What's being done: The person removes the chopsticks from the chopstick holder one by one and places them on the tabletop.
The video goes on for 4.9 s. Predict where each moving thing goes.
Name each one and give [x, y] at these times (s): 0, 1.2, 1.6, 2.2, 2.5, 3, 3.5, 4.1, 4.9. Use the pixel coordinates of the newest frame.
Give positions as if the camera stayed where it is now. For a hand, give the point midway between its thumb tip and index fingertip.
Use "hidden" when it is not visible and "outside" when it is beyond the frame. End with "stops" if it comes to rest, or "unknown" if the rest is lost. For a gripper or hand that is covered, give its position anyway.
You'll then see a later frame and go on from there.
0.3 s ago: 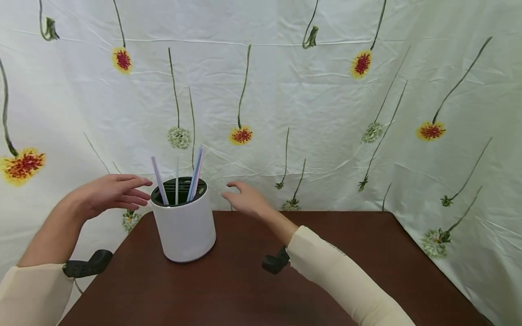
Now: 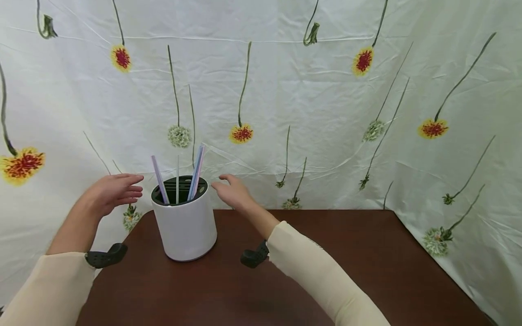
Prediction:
white cylindrical chopstick holder: [185, 222] [186, 221] [195, 225] [240, 231] [263, 233] [276, 234] stops
pale green straw-like chopstick: [178, 179] [178, 179] [189, 184] [239, 191] [264, 192] [278, 193] stops
left hand: [130, 176] [149, 185] [160, 190] [207, 197] [230, 198] [244, 199] stops
right hand: [205, 178] [197, 189] [207, 191] [254, 197] [279, 200] [294, 202] [294, 202] [295, 189] [288, 194]

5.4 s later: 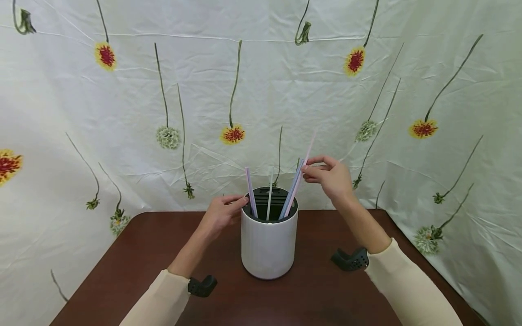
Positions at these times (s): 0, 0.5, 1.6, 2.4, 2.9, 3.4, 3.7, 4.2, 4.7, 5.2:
pink straw-like chopstick: [302, 172] [353, 154] [399, 245] [409, 261] stops
right hand: [294, 165] [341, 148] [388, 232] [391, 247] [391, 249] [383, 233] [355, 213] [300, 189] [280, 197] [281, 197]

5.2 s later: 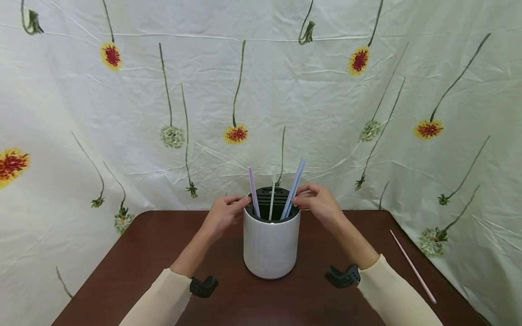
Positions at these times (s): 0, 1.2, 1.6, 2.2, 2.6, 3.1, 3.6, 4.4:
blue straw-like chopstick: [294, 189] [376, 188] [393, 219] [404, 254] [404, 261] [406, 266] [396, 257] [396, 257]
right hand: [283, 197] [363, 177] [379, 203] [387, 239] [389, 246] [390, 252] [380, 235] [290, 197]

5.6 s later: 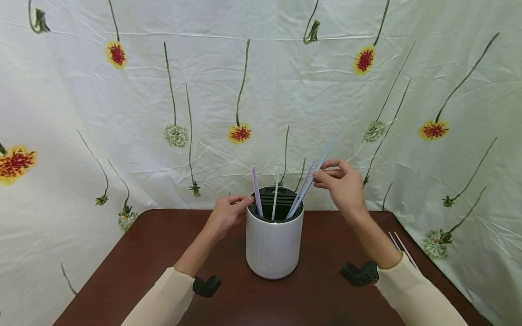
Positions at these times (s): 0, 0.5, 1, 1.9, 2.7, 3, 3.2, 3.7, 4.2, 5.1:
blue straw-like chopstick: [313, 175] [356, 173] [385, 223] [403, 266] [401, 269] stops
purple straw-like chopstick: [301, 188] [301, 188] [301, 188] [301, 188] [301, 188] [301, 188] [301, 188] [301, 188] [301, 189] [333, 165]
right hand: [307, 171] [345, 164] [372, 209] [389, 250] [388, 254] [375, 236] [353, 223] [297, 194] [285, 198] [327, 158]

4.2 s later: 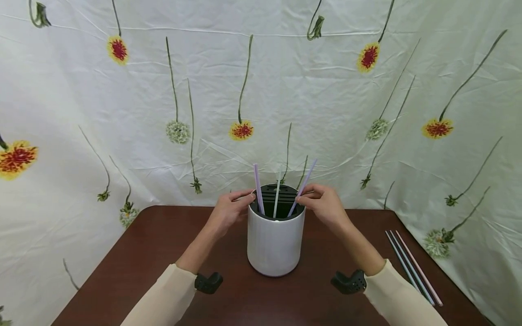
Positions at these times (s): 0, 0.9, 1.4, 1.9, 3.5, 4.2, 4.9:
purple straw-like chopstick: [303, 187] [337, 163] [368, 188] [388, 232] [399, 268] stops
right hand: [287, 196] [330, 156] [357, 175] [374, 218] [377, 243] [296, 193] [265, 199]

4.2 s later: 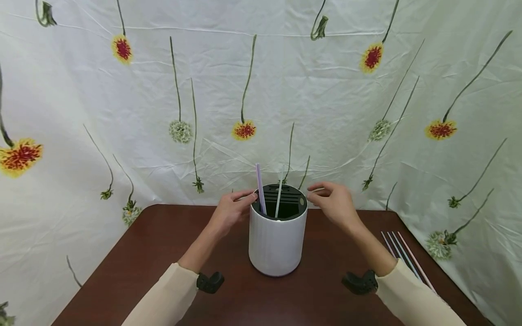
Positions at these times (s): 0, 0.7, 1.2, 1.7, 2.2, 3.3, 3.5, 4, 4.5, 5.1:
pale green straw-like chopstick: [280, 191] [280, 191] [284, 187] [316, 170] [351, 191] [391, 255] [393, 261] [394, 267] [392, 262] [392, 262]
right hand: [298, 193] [267, 198] [273, 185] [309, 149] [340, 176] [376, 237] [375, 242] [375, 249] [368, 236] [286, 193]

